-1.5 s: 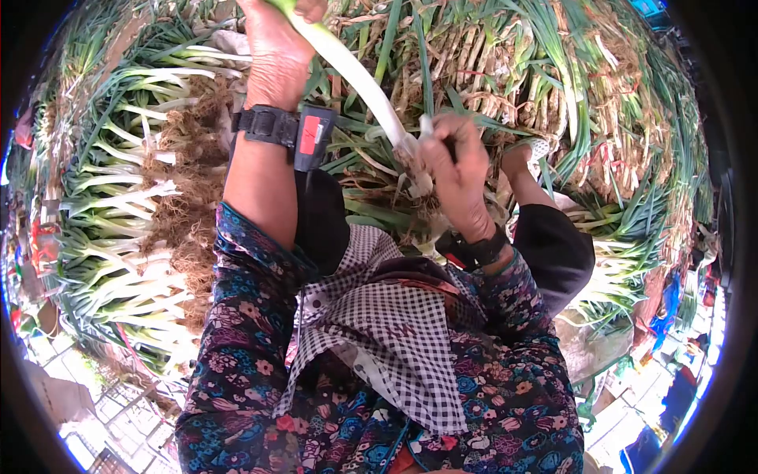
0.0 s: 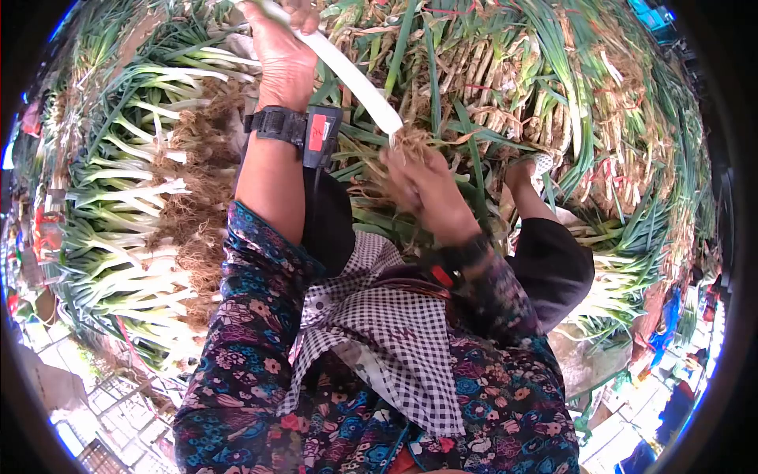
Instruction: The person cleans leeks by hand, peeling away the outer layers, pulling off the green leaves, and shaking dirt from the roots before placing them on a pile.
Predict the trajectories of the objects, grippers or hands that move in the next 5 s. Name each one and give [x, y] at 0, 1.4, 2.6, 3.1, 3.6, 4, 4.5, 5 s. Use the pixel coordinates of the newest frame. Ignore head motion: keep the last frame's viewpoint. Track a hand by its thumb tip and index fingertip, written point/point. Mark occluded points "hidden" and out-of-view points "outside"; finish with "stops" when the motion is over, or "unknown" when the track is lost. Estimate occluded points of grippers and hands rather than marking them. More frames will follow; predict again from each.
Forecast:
thick white leek: [343, 69] [352, 1] hidden hidden hidden hidden hidden hidden
slender leek with long white stalk: hidden hidden hidden hidden [466, 58] [459, 49] [461, 103] [463, 95]
left hand: [242, 0]/outside [396, 68]/[397, 69] [385, 69]/[394, 71] [387, 77]/[397, 86] [403, 76]/[415, 87] [407, 77]/[417, 89] [426, 90]/[432, 103] [437, 139]/[429, 141]
right hand: [405, 158]/[390, 152] [393, 149]/[399, 136] [460, 97]/[456, 98] [457, 49]/[451, 48] [441, 80]/[446, 92] [442, 91]/[446, 83] [444, 166]/[436, 169] [445, 143]/[437, 141]

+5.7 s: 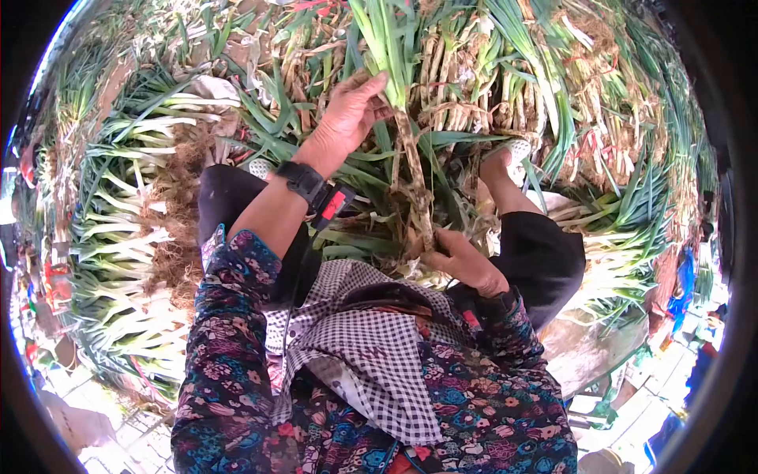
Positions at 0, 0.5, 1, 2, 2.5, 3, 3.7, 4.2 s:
slender leek with long white stalk: [402, 121] [359, 126] [361, 134] [346, 98] [350, 88] [391, 45] [352, 39] [337, 43]
left hand: [383, 73]/[392, 78] [337, 64]/[342, 64] [345, 103]/[352, 92] [309, 82]/[328, 69] [316, 78]/[342, 74] [372, 193]/[370, 177] [364, 76]/[351, 75] [336, 48]/[319, 49]
right hand: [424, 255]/[416, 238] [354, 117]/[359, 113] [376, 143]/[371, 140] [368, 150]/[375, 146] [357, 162]/[357, 179] [380, 108]/[377, 128] [362, 128]/[371, 123] [366, 127]/[375, 117]

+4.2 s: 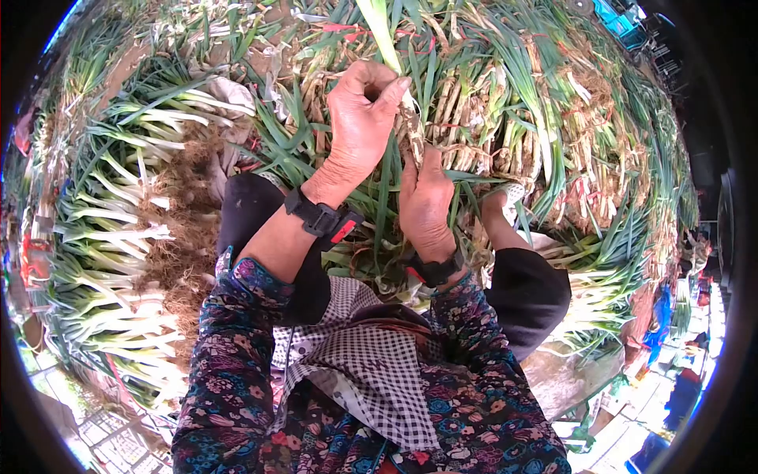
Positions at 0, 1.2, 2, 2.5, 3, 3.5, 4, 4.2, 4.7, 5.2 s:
slender leek with long white stalk: [398, 78] [392, 105] [325, 114] [333, 133] [338, 144] [342, 149] [347, 151] [347, 151] [335, 153] [342, 150]
left hand: [405, 84]/[390, 81] [387, 74]/[399, 66] [252, 40]/[266, 39] [268, 41]/[311, 39] [268, 41]/[304, 48] [271, 43]/[300, 56] [290, 42]/[331, 56] [284, 40]/[321, 54] [242, 43]/[276, 47] [270, 33]/[298, 27]
right hand: [410, 160]/[420, 152] [397, 157]/[409, 130] [432, 263]/[435, 258] [344, 143]/[353, 130] [393, 127]/[382, 120] [419, 143]/[408, 152] [357, 146]/[361, 138] [375, 144]/[370, 144] [420, 247]/[423, 238] [372, 246]/[378, 238]

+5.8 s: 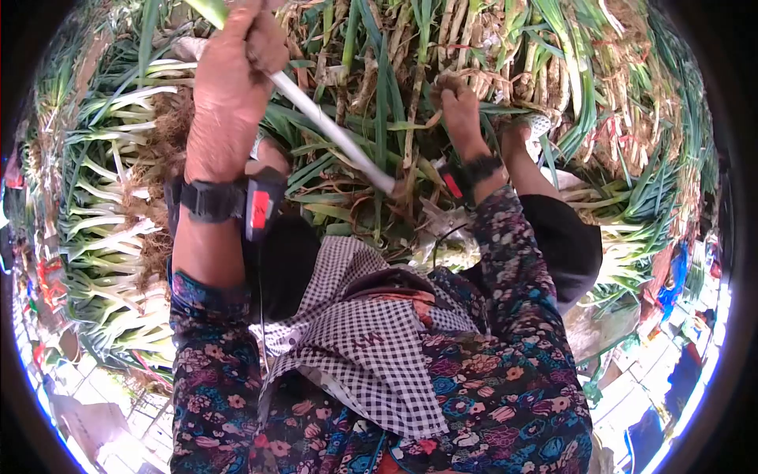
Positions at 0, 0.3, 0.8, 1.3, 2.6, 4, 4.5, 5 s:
slender leek with long white stalk: [310, 109] [292, 93] [305, 117] [318, 138] [319, 146] [311, 147] [307, 133] [312, 134]
leek with broad green leaves: [420, 71] [423, 47] [426, 98] [355, 135] [351, 130] [343, 126] [330, 108] [346, 100]
left hand: outside [297, 1]/[315, 22] [337, 14]/[349, 21] [316, 20]/[302, 29] [344, 38]/[343, 28] [305, 3]/outside [283, 6]/[288, 8] [318, 15]/[316, 23]
right hand: [441, 94]/[437, 91] [412, 80]/[414, 94] [432, 144]/[419, 168] [385, 164]/[383, 145] [363, 100]/[350, 84] [358, 148]/[368, 131] [354, 191]/[358, 184] [420, 184]/[429, 172]

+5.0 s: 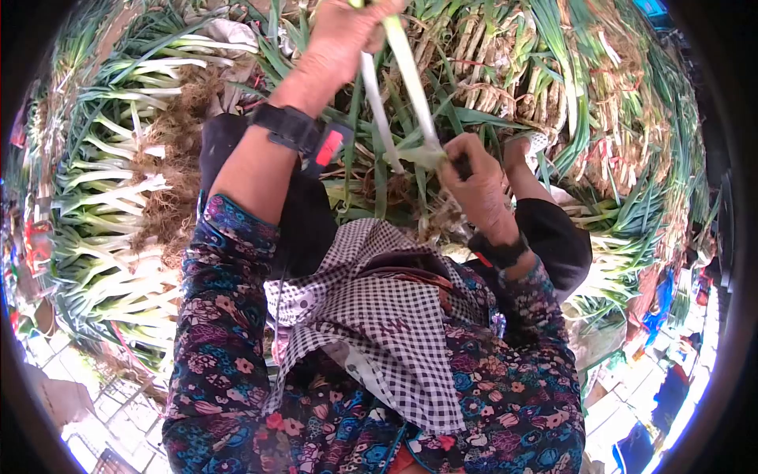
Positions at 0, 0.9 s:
slender leek with long white stalk: [373, 95] [316, 53]
leek with broad green leaves: [409, 71] [349, 33]
left hand: [402, 2]/[396, 9] outside
right hand: [454, 154]/[462, 145] [431, 107]/[440, 89]

